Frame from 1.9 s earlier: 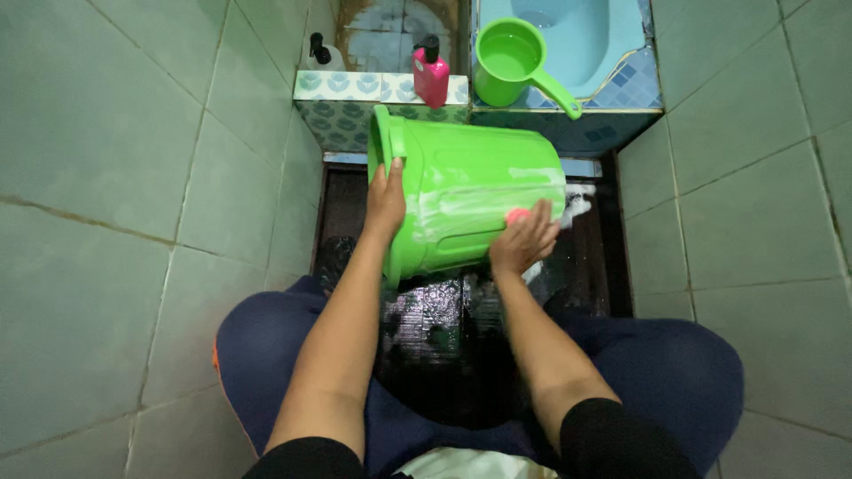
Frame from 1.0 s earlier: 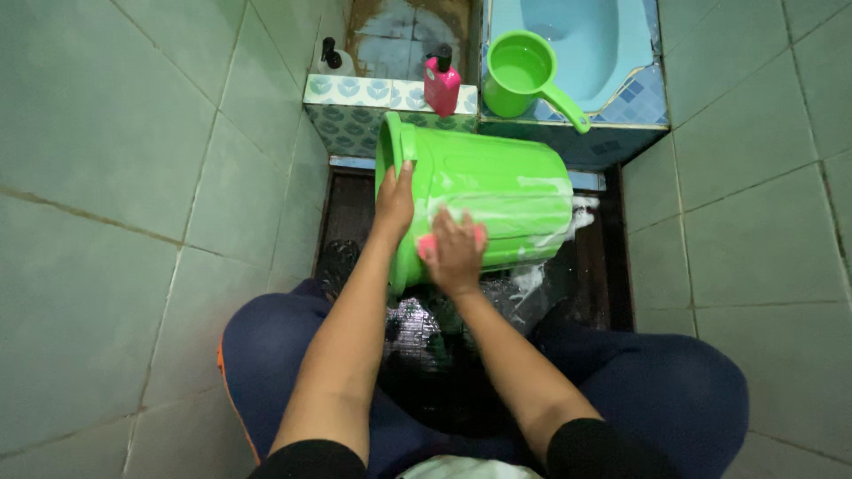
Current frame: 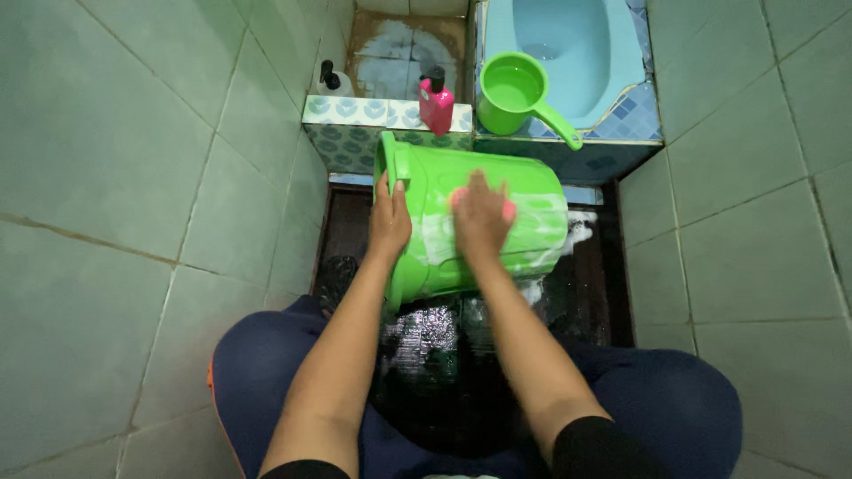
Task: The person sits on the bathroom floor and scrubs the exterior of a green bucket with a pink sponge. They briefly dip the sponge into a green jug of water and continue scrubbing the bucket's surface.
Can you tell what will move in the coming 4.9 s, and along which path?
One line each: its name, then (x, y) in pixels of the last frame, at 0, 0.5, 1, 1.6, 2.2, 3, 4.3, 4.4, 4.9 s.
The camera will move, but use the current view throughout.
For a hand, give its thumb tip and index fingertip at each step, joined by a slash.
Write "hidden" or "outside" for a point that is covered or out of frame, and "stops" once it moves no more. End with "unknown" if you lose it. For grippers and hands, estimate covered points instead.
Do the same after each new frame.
pink sponge: (483, 205) (519, 199) (554, 201) (554, 200) (548, 203) (439, 205) (450, 217) (494, 213) (459, 228)
right hand: (465, 195)/(479, 174) (503, 183)/(517, 164) (536, 177)/(554, 159) (536, 176)/(553, 158) (538, 181)/(557, 168) (416, 203)/(431, 176) (425, 218)/(430, 191) (473, 205)/(485, 182) (436, 227)/(444, 200)

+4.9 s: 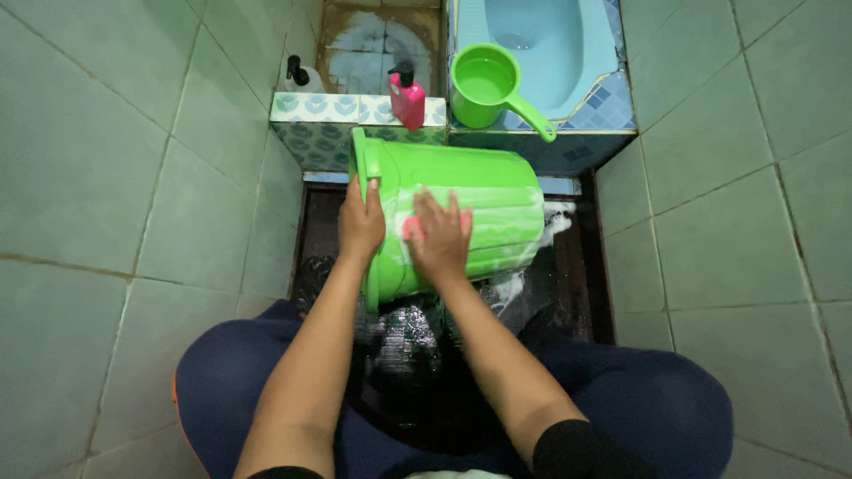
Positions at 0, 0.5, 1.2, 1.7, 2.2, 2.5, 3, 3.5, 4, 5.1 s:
green plastic bucket: (447, 217) (448, 217) (448, 212) (446, 208) (448, 215) (450, 228) (451, 234) (446, 227) (447, 226) (451, 223)
pink sponge: (437, 225) (457, 217) (427, 187) (436, 186) (513, 194) (433, 221) (459, 215) (497, 212) (523, 209) (548, 194)
left hand: (372, 181)/(369, 171) (374, 180)/(354, 154) (369, 181)/(361, 157) (369, 182)/(360, 158) (376, 185)/(361, 153) (380, 168)/(368, 162) (382, 186)/(354, 164) (385, 187)/(352, 161) (387, 187)/(353, 159) (388, 184)/(354, 152)
right hand: (413, 225)/(419, 197) (435, 211)/(452, 185) (404, 184)/(407, 166) (413, 177)/(418, 160) (498, 170)/(503, 156) (397, 225)/(410, 192) (438, 211)/(442, 190) (479, 199)/(484, 183) (504, 194)/(510, 178) (523, 183)/(536, 170)

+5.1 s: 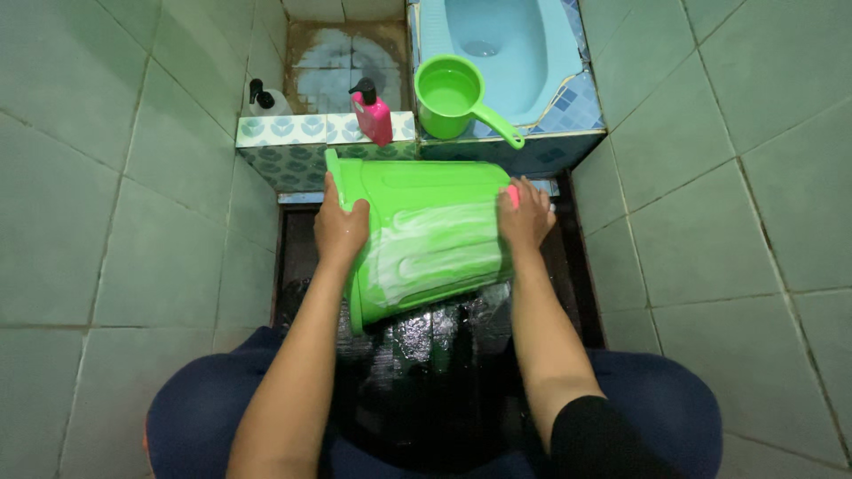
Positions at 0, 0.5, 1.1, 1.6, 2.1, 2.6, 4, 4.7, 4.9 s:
pink sponge: (524, 200) (527, 202) (524, 201) (524, 205) (473, 208) (434, 213) (397, 219) (427, 201) (387, 210)
left hand: (362, 201)/(325, 171) (362, 201)/(325, 170) (363, 200)/(325, 169) (362, 197)/(324, 172) (337, 191)/(326, 174) stops
right hand: (498, 190)/(511, 177) (499, 193)/(511, 179) (497, 191)/(507, 172) (502, 187)/(510, 172) (455, 196)/(462, 178) (413, 199)/(418, 183) (374, 212)/(375, 195) (404, 186)/(410, 173) (370, 202)/(375, 189)

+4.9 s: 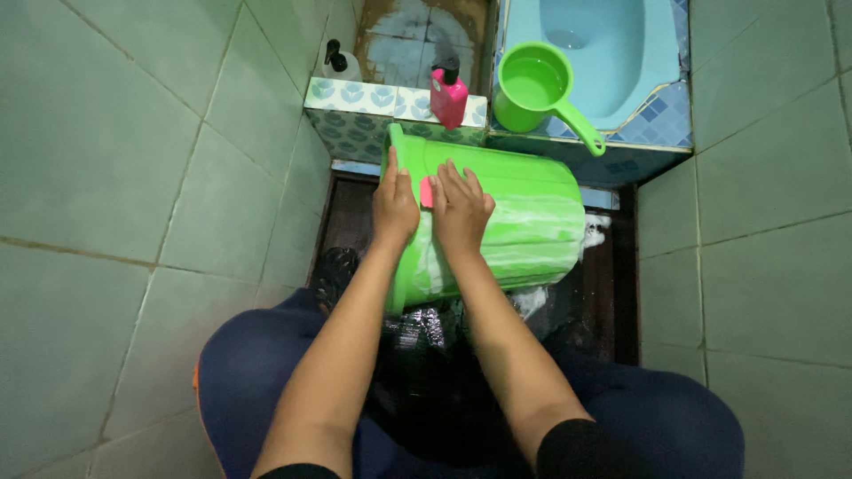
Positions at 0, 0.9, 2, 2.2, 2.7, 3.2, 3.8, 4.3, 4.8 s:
green plastic bucket: (483, 220) (480, 221) (477, 218) (477, 218) (480, 233) stops
pink sponge: (449, 196) (448, 191) (472, 209) (453, 217) (471, 214) (486, 216) (462, 230) (497, 225) (539, 227)
left hand: (403, 171)/(392, 146) (401, 173)/(391, 150) (400, 170)/(389, 145) (405, 171)/(386, 145) (414, 197)/(389, 157) (407, 217)/(386, 170) (412, 194)/(391, 164) (406, 185)/(392, 158) (406, 184)/(389, 158)
right hand: (434, 184)/(440, 171) (441, 177)/(445, 166) (453, 194)/(455, 177) (433, 213)/(435, 193) (456, 204)/(459, 189) (471, 204)/(473, 194) (457, 221)/(461, 202) (477, 213)/(487, 199) (526, 209)/(537, 195)

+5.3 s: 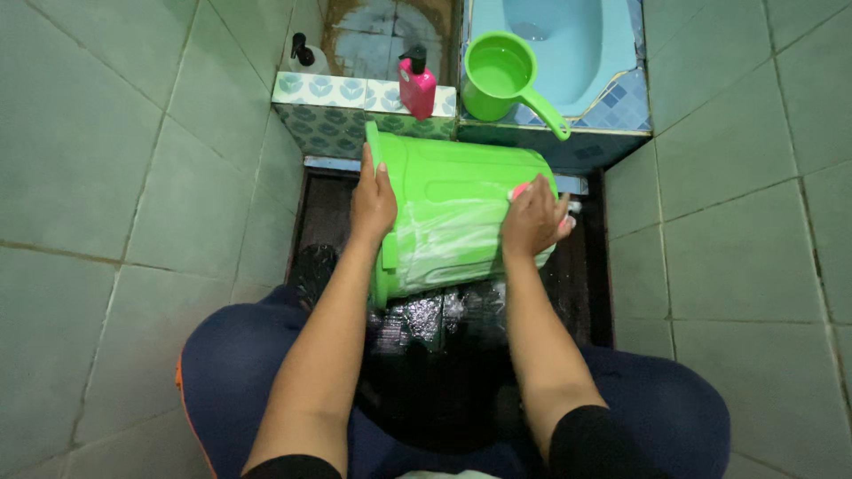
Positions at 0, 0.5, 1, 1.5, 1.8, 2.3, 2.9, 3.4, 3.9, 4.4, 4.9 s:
pink sponge: (539, 208) (536, 209) (508, 208) (482, 210) (551, 210) (553, 218) (513, 206) (515, 206) (498, 205) (475, 211) (456, 209)
left hand: (383, 166)/(366, 141) (380, 164)/(363, 141) (381, 166)/(364, 142) (381, 164)/(363, 141) (382, 163)/(365, 140) (384, 165)/(367, 141) (386, 162)/(367, 138) (384, 165)/(365, 141) (378, 163)/(368, 147) (380, 162)/(394, 161) (378, 162)/(392, 161)
right hand: (525, 183)/(536, 168) (529, 190)/(533, 180) (477, 199)/(499, 177) (447, 212)/(459, 183) (522, 197)/(538, 183) (526, 203)/(548, 187) (483, 202)/(504, 174) (489, 190)/(504, 169) (478, 195)/(493, 183) (460, 193)/(469, 179) (437, 197)/(446, 181)

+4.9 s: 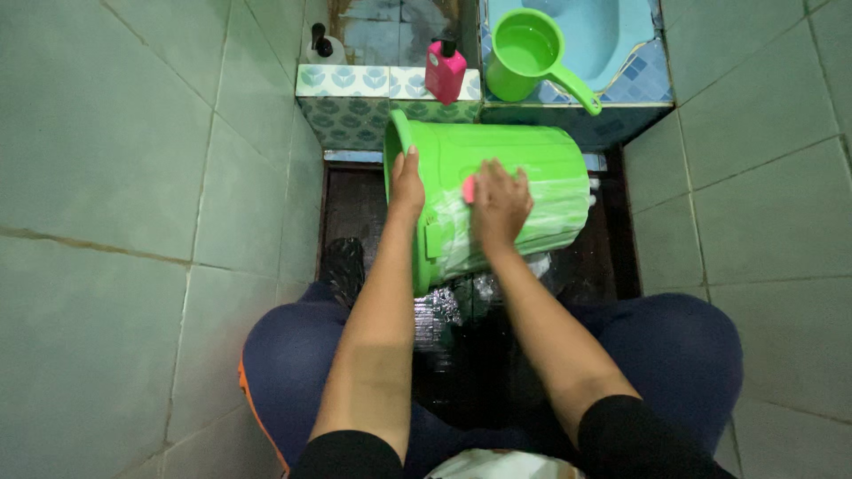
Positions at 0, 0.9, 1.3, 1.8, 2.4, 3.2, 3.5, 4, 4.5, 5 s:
pink sponge: (491, 190) (457, 200) (457, 204) (492, 180) (477, 178) (566, 168) (480, 181) (529, 175) (585, 172) (593, 166)
left hand: (410, 148)/(421, 147) (407, 147)/(421, 151) (404, 145)/(417, 149) (410, 145)/(409, 143) (422, 145)/(398, 126) stops
right hand: (473, 180)/(480, 164) (446, 188)/(450, 168) (437, 198)/(436, 177) (472, 169)/(479, 151) (457, 173)/(460, 150) (544, 150)/(556, 138) (455, 180)/(466, 156) (511, 160)/(518, 145) (570, 150)/(578, 135) (571, 149)/(577, 136)

